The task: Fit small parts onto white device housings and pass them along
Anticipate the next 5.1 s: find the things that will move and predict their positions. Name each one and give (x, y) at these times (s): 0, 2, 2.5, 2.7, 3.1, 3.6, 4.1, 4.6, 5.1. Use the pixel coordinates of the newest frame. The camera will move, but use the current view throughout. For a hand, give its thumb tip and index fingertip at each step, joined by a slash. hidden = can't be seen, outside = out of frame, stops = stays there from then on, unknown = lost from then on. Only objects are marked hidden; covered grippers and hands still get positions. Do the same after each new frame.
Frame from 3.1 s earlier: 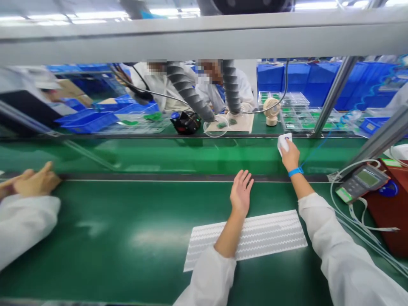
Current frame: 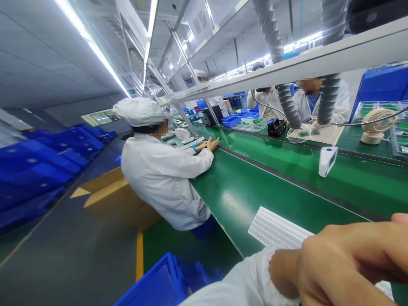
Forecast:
white device housing with label: hidden hidden hidden hidden (323, 209) (326, 215) (326, 215) (326, 215) (336, 226)

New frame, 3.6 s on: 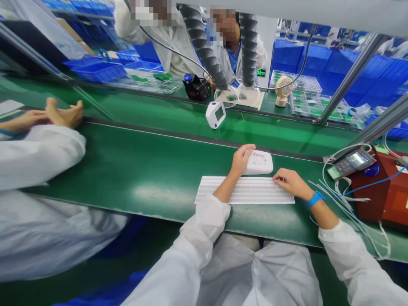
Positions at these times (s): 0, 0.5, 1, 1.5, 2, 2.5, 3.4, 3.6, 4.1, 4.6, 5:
right hand: (274, 180)/(272, 181) (273, 186)/(273, 190) (277, 190)/(275, 190) (264, 157)/(265, 159) (259, 154)/(261, 156) (260, 156)/(261, 155) (263, 152)/(264, 150) (277, 174)/(276, 177) (273, 192)/(269, 193) (274, 190)/(272, 191) (271, 173)/(272, 174)

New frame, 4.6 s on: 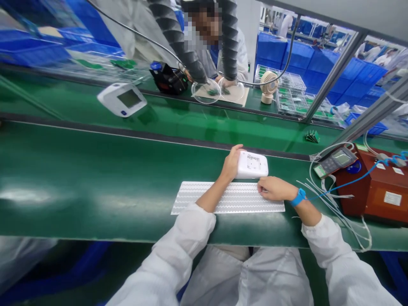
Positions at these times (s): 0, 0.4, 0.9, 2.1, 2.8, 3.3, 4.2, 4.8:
right hand: (262, 193)/(260, 194) (258, 176)/(260, 178) (243, 166)/(244, 169) (243, 165)/(248, 163) (281, 182)/(279, 184) (264, 194)/(264, 197) (267, 194)/(268, 197) (269, 189)/(267, 191)

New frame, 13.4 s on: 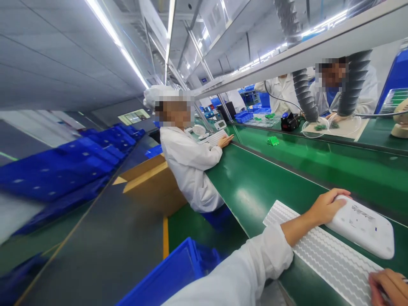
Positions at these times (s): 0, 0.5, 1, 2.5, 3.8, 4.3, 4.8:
white device housing with label: (360, 226) (360, 227) (360, 224) (355, 218) (348, 216) (358, 225) (364, 228)
left hand: (346, 201)/(351, 195) (346, 201)/(352, 195) (345, 203)/(351, 196) (342, 198)/(348, 193) (336, 214)/(338, 192) (342, 217)/(345, 196) (345, 208)/(348, 196)

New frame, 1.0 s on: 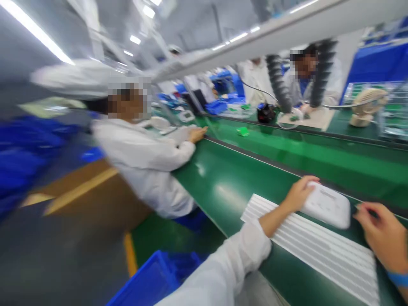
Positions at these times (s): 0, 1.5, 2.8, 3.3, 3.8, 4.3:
white device housing with label: (325, 205) (322, 201) (316, 200) (324, 206) (328, 208) (328, 209)
left hand: (314, 188)/(319, 182) (311, 185)/(317, 180) (307, 200)/(309, 179) (312, 202)/(314, 183) (314, 193)/(317, 182) (321, 205)/(323, 184)

